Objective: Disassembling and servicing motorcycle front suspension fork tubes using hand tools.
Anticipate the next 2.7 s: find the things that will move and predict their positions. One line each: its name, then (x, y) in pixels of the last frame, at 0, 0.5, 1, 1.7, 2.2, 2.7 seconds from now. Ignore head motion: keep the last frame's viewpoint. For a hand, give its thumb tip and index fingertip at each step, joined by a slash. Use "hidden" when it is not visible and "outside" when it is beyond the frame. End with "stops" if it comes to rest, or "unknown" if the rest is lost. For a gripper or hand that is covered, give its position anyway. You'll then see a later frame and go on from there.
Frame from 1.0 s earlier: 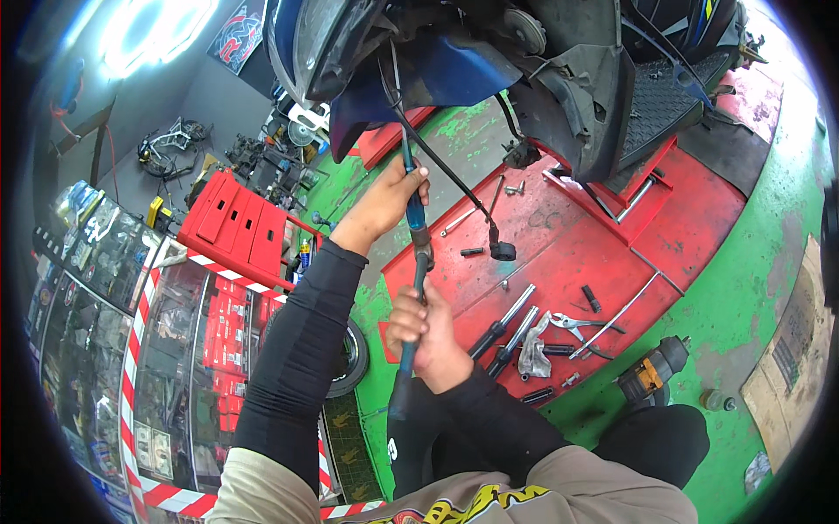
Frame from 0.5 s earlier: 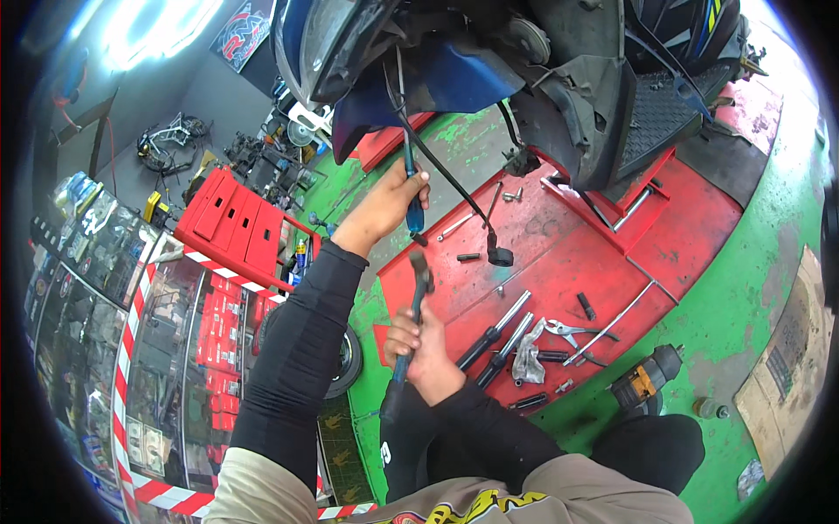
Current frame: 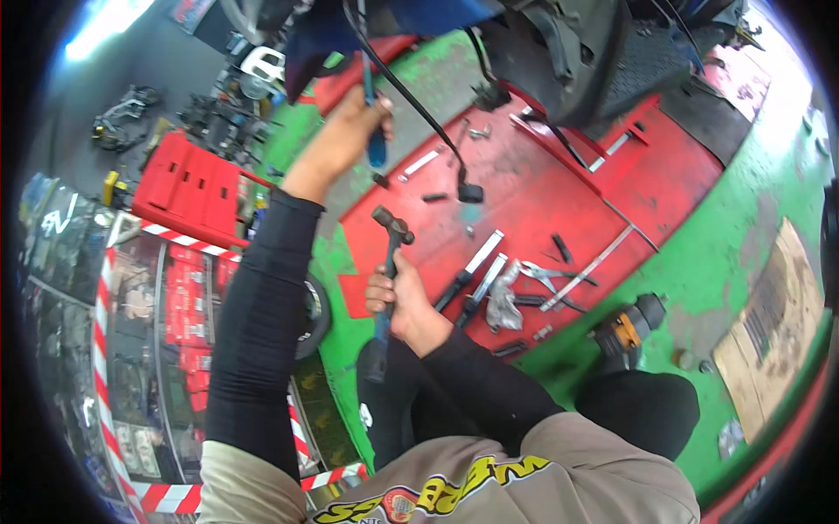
ball-peen hammer: (388, 278) (564, 264) (595, 272) (575, 278) stops
blue-handled screwdriver: (370, 94) (391, 119) stops
left hand: (393, 101)/(387, 109) (423, 225)/(415, 215) (470, 317)/(467, 314) (463, 326)/(460, 313) (452, 311)/(445, 299) (434, 306)/(425, 290)
right hand: (402, 249)/(387, 269) (558, 234)/(561, 248) (581, 269)/(598, 263) (549, 274)/(557, 248) (533, 288)/(547, 265) (544, 284)/(560, 262)

